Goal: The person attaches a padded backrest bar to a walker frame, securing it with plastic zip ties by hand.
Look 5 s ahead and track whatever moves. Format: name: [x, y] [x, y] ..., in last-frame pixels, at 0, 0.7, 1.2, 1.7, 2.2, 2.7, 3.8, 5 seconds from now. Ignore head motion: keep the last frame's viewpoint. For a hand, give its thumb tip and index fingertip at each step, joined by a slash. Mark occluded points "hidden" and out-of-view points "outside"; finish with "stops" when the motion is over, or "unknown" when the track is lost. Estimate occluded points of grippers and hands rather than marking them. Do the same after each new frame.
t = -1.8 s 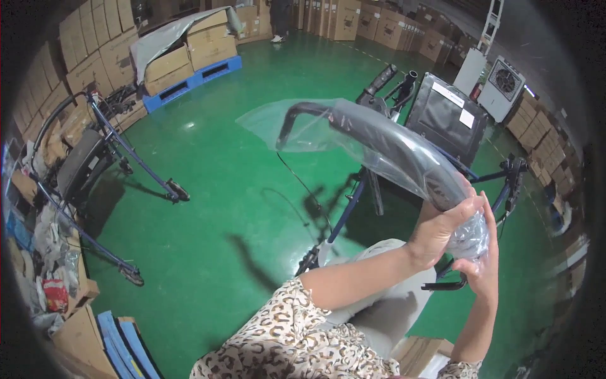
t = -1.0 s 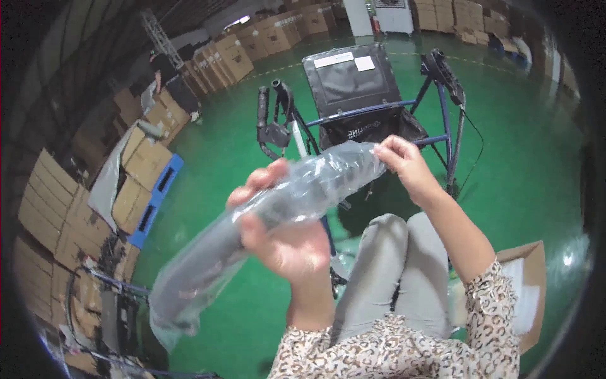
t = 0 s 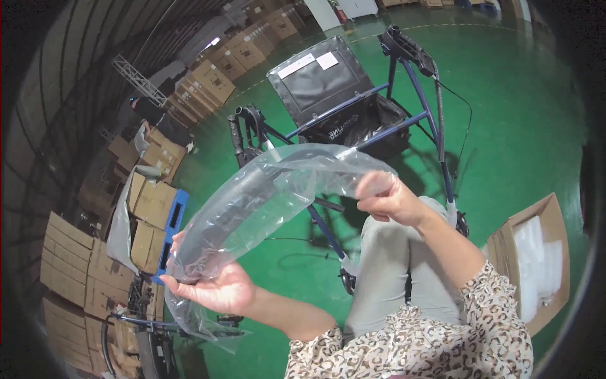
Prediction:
padded backrest bar in clear plastic sleeve: [223, 216] [222, 220] [210, 274] [402, 198] [423, 216] [409, 224] [397, 226] [346, 262]
left hand: [162, 275]/[172, 249] [161, 274]/[170, 250] [155, 288]/[161, 275] [397, 232]/[391, 220] [261, 205]/[254, 210] [252, 203]/[256, 213] [269, 217]/[281, 230] [248, 256]/[251, 271]
right hand: [359, 206]/[361, 194] [375, 187]/[369, 163] [401, 170]/[403, 175] [394, 188]/[395, 177] [456, 174]/[456, 169] [461, 176]/[458, 168] [490, 73]/[493, 78] [439, 129]/[447, 125]

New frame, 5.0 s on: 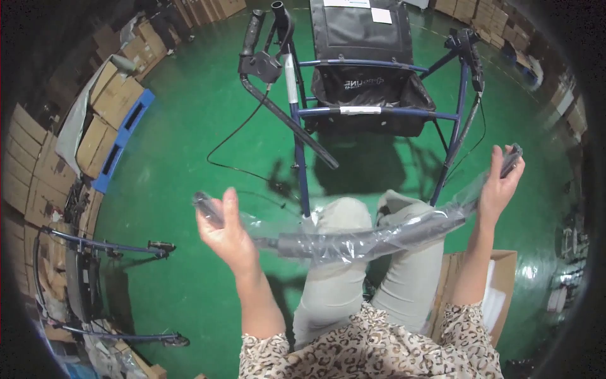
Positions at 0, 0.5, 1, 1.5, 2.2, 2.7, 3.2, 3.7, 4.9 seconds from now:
padded backrest bar in clear plastic sleeve: [369, 244] [352, 202] [375, 199] [377, 196] [368, 200] [379, 201] [388, 196] [382, 197] [388, 191]
white plastic zip tie: hidden hidden hidden hidden hidden hidden hidden [409, 202] [337, 131]
left hand: [223, 192]/[221, 215] [261, 142]/[264, 155] [299, 149]/[295, 153] [308, 154]/[302, 155] [314, 149]/[299, 153] [309, 162]/[307, 165] [305, 153]/[307, 154] stops
right hand: [501, 148]/[502, 148] [434, 146]/[436, 152] [452, 150]/[459, 146] [450, 151]/[451, 155] [406, 274]/[400, 277] [418, 266]/[419, 260] [401, 240]/[402, 243] [413, 193]/[414, 197] [342, 134]/[343, 130]

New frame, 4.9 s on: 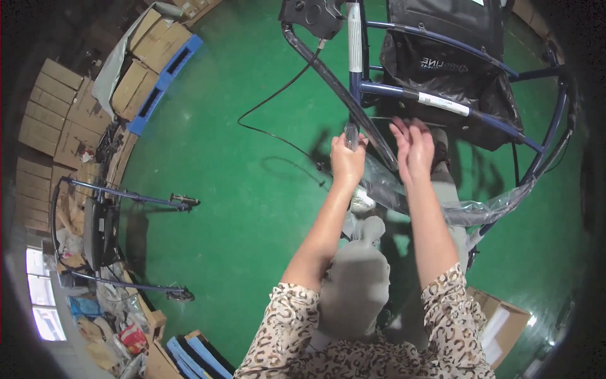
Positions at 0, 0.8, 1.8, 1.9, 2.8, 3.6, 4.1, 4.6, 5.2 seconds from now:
padded backrest bar in clear plastic sleeve: [445, 214] [445, 213] [453, 213] [457, 213] stops
white plastic zip tie: [405, 120] [366, 142] [358, 141] [358, 141] [356, 149] [343, 146] [340, 148] [340, 148] [353, 157]
left hand: [362, 142]/[361, 138] [363, 146]/[361, 142] [368, 143]/[361, 128] [365, 144]/[361, 135] [368, 140]/[356, 141] [359, 141]/[356, 139] [350, 141]/[351, 140] [350, 140]/[350, 147] [369, 135]/[358, 144]
right hand: [410, 126]/[412, 122] [372, 147]/[370, 149] [374, 149]/[376, 142] [375, 143]/[376, 148] [377, 159]/[367, 159] [348, 158]/[342, 153] [344, 152]/[333, 140] [342, 150]/[335, 147] [359, 165]/[363, 165]

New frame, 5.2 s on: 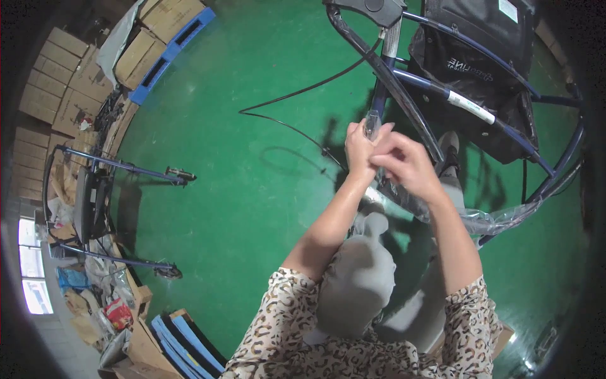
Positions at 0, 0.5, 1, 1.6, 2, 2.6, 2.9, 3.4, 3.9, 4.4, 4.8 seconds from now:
padded backrest bar in clear plastic sleeve: [464, 221] [454, 220] [431, 217] [405, 194] [407, 189] [412, 192] [437, 213] stops
white plastic zip tie: [373, 148] [379, 139] [377, 131] hidden hidden hidden hidden hidden hidden hidden hidden
white plastic zip tie: hidden hidden hidden hidden hidden [399, 334] [450, 315] [568, 211] [540, 201] [530, 207] [528, 202]
left hand: [389, 127]/[375, 134] [387, 130]/[376, 132] [369, 133]/[359, 134] [391, 139]/[377, 125] [394, 139]/[382, 126] [401, 159]/[365, 126] [503, 188]/[498, 181] [532, 189]/[530, 186] [528, 187]/[528, 187] [531, 192]/[529, 189] [528, 193]/[528, 190]
right hand: [378, 157]/[382, 159] [383, 141]/[385, 144] [380, 130]/[380, 136] [404, 321]/[404, 315] [416, 323]/[413, 323] [419, 323]/[424, 318] [451, 314]/[447, 315] [567, 204]/[566, 204] [541, 201]/[538, 201] [534, 211]/[535, 215] [531, 205]/[531, 214]

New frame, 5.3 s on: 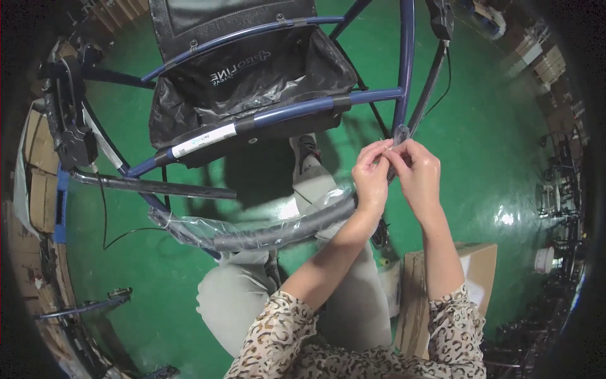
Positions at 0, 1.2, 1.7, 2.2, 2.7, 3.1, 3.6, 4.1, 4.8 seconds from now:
white plastic zip tie: [389, 150] [374, 137] [372, 149] [374, 134] [373, 142] [373, 142] [370, 142] [367, 142] hidden
left hand: [387, 151]/[389, 142] [376, 134]/[380, 138] [371, 145]/[375, 147] [374, 127]/[374, 128] [371, 138]/[377, 142] [370, 137]/[375, 140] [374, 141]/[367, 148] [330, 135]/[334, 133] [316, 139]/[309, 125]
right hand: [391, 152]/[396, 162] [394, 151]/[399, 130] [397, 148]/[399, 131] [397, 147]/[392, 140] [399, 146]/[402, 128] [400, 146]/[402, 129] [391, 140]/[394, 118] [478, 224]/[475, 216] [433, 280]/[429, 280]

